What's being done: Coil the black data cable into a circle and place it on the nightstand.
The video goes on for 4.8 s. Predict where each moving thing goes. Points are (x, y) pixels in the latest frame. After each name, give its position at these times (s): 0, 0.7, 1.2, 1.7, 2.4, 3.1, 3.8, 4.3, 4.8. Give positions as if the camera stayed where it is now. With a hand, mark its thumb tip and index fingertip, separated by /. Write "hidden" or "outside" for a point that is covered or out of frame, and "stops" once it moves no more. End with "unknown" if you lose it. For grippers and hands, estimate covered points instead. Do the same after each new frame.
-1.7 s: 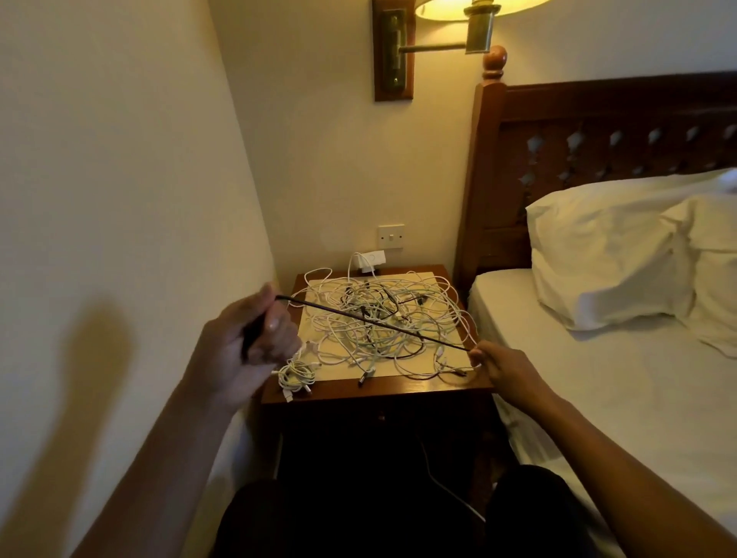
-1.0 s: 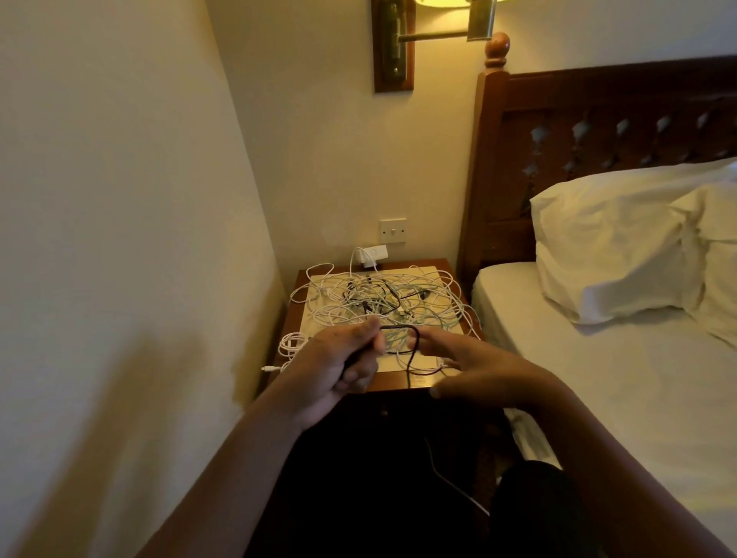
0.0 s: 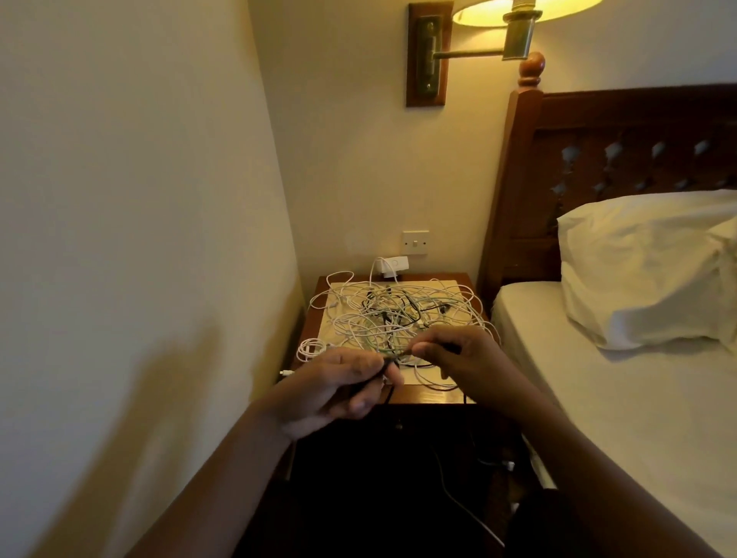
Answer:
black data cable: (391, 364) (386, 368) (393, 364) (403, 364) (368, 362) (412, 358) (417, 357) (415, 363) (401, 386)
left hand: (383, 358)/(404, 380) (373, 358)/(384, 387) (377, 343)/(388, 358) (383, 358)/(397, 374) (345, 336)/(357, 356) (385, 356)/(408, 360) (392, 352)/(413, 351) (392, 359)/(419, 359) (396, 365)/(408, 380)
right hand: (415, 350)/(407, 351) (448, 338)/(441, 339) (415, 387)/(406, 386) (424, 360)/(415, 360) (421, 396)/(407, 384) (432, 372)/(428, 366) (426, 382)/(409, 390) (438, 379)/(434, 373) (410, 392)/(407, 376)

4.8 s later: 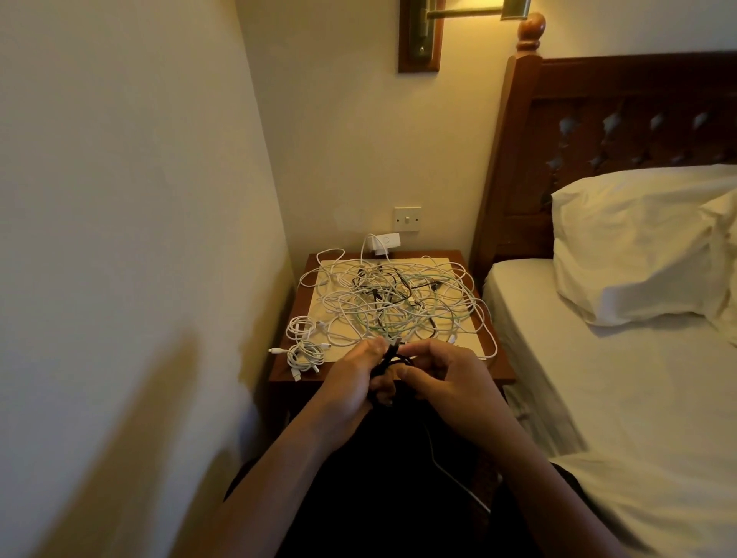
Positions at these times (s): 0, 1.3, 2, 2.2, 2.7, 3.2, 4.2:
black data cable: (389, 361) (390, 383) (392, 380) (382, 379) (392, 379) (395, 373) (388, 382)
left hand: (384, 341)/(396, 356) (372, 361)/(388, 362) (381, 358)/(376, 345) (379, 356)/(376, 335) (392, 361)/(389, 346) (388, 368)/(384, 350) (379, 389)/(386, 390)
right hand: (398, 368)/(396, 352) (413, 386)/(403, 366) (413, 380)/(408, 365) (405, 388)/(393, 376) (407, 373)/(414, 363) (413, 367)/(413, 353) (412, 376)/(403, 356)

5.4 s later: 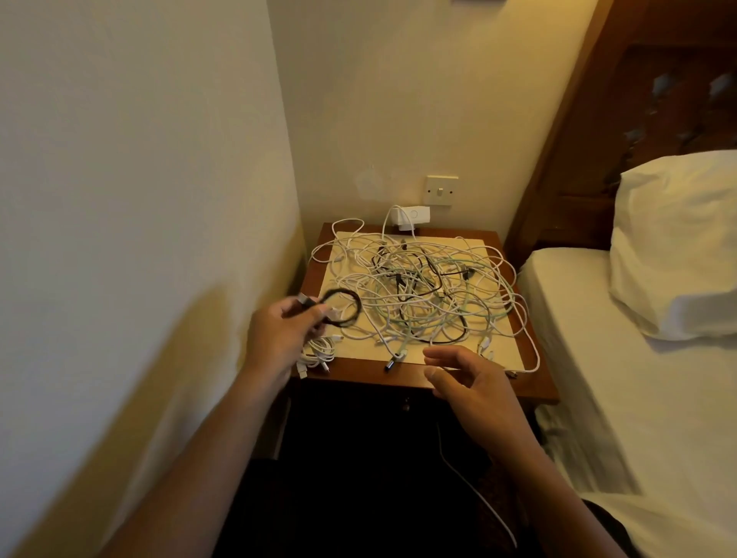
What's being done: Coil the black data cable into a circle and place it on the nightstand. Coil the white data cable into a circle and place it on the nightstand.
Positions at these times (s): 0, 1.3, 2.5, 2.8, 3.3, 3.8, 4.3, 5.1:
black data cable: (337, 307) (327, 291) stops
white data cable: hidden (415, 223) outside (711, 113) (604, 166) (554, 218) (577, 212) (634, 315)
left hand: (326, 311)/(321, 305) (337, 249)/(336, 239) outside (458, 191)/(465, 197) (604, 146)/(589, 154) (444, 176)/(441, 176) (524, 216)/(507, 224) (518, 284)/(475, 280)
right hand: (428, 363)/(424, 348) (437, 221)/(426, 224) outside/(688, 47) outside (604, 186)/(577, 185) (637, 333)/(622, 322) (617, 225)/(572, 238) (580, 257)/(530, 283)

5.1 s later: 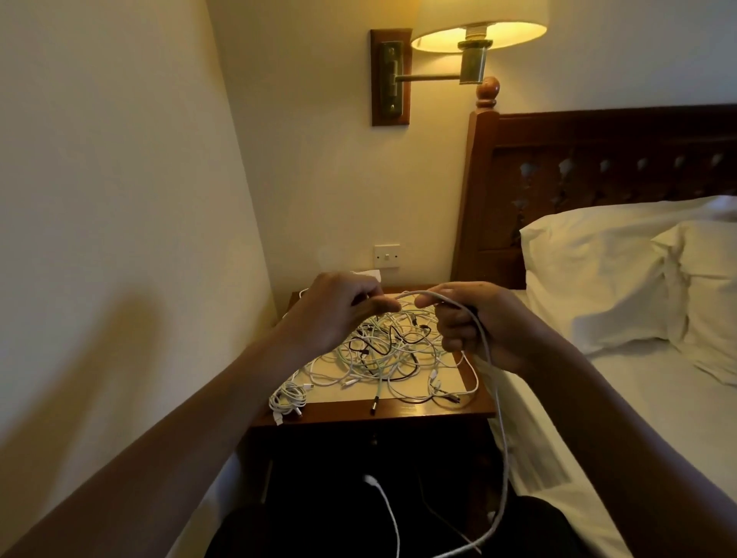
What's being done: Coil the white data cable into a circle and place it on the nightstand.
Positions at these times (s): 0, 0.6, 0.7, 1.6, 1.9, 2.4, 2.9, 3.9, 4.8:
white data cable: (472, 316) (482, 408) (495, 410) (385, 334) (396, 341) (366, 341) (362, 312) (310, 309) (272, 328)
left hand: (402, 306)/(385, 310) (370, 312)/(366, 326) (363, 333)/(357, 356) (351, 298)/(364, 313) (358, 292)/(379, 295) (368, 336)/(387, 338) (347, 279)/(373, 278) (285, 280)/(298, 307) (234, 304)/(249, 322)
right hand: (439, 287)/(414, 306) (389, 322)/(388, 330) (405, 323)/(405, 336) (436, 390)/(432, 349) (397, 340)/(390, 360) (368, 338)/(365, 353) (378, 380)/(371, 398) (481, 379)/(475, 402) (472, 411)/(469, 436)

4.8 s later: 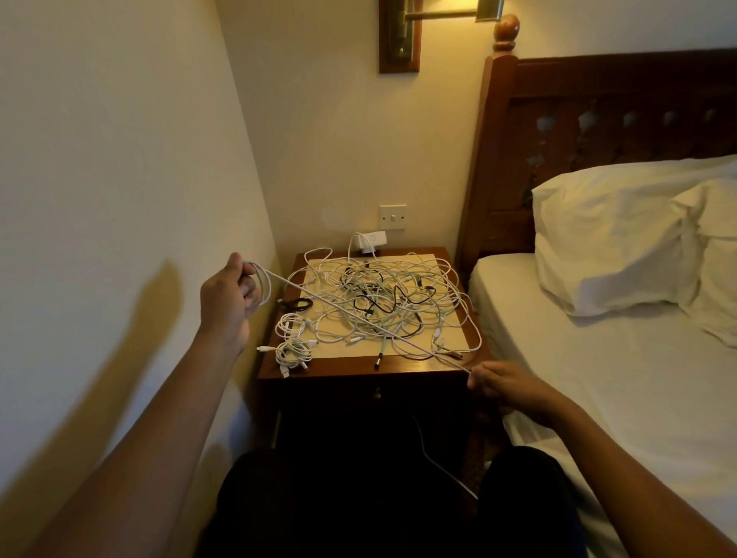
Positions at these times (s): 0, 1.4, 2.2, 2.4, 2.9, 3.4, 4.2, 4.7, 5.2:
white data cable: (276, 282) (360, 332) (359, 332) (371, 344) (371, 333) (378, 351) (388, 354) (389, 356) (338, 331)
left hand: (238, 257)/(253, 275) (360, 312)/(385, 342) (347, 313)/(348, 342) (369, 339)/(368, 358) (360, 303)/(361, 325) (372, 318)/(380, 349) (368, 335)/(381, 330) (374, 338)/(383, 331) (317, 305)/(322, 306)
right hand: (475, 367)/(470, 390) (385, 301)/(380, 302) (433, 307)/(426, 313) (444, 328)/(435, 329) (414, 357)/(404, 349) (396, 336)/(387, 344) (419, 354)/(415, 347) (393, 362)/(380, 363) (388, 388)/(378, 387)

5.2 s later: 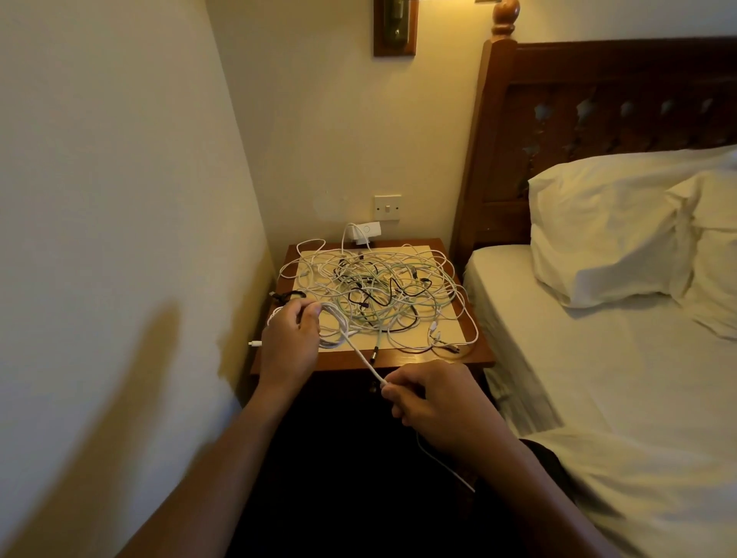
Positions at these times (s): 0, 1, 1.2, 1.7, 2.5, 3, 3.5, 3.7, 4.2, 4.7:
white data cable: (334, 326) (391, 341) (395, 339) (386, 338) (381, 347) (381, 374) (370, 382) (365, 382) (369, 384) (320, 331)
left hand: (312, 299)/(316, 299) (376, 350)/(377, 349) (383, 352)/(384, 348) (369, 349)/(375, 347) (366, 345)/(375, 346) (373, 367)/(376, 352) (348, 345)/(365, 353) (339, 349)/(357, 357) (336, 364)/(352, 365) (309, 328)/(305, 315)
right hand: (387, 384)/(376, 383) (416, 351)/(411, 340) (415, 348)/(391, 342) (409, 355)/(405, 348) (415, 363)/(401, 357) (392, 371)/(394, 358) (378, 389)/(380, 373) (374, 392)/(377, 378) (385, 385)/(383, 371) (381, 341)/(377, 326)

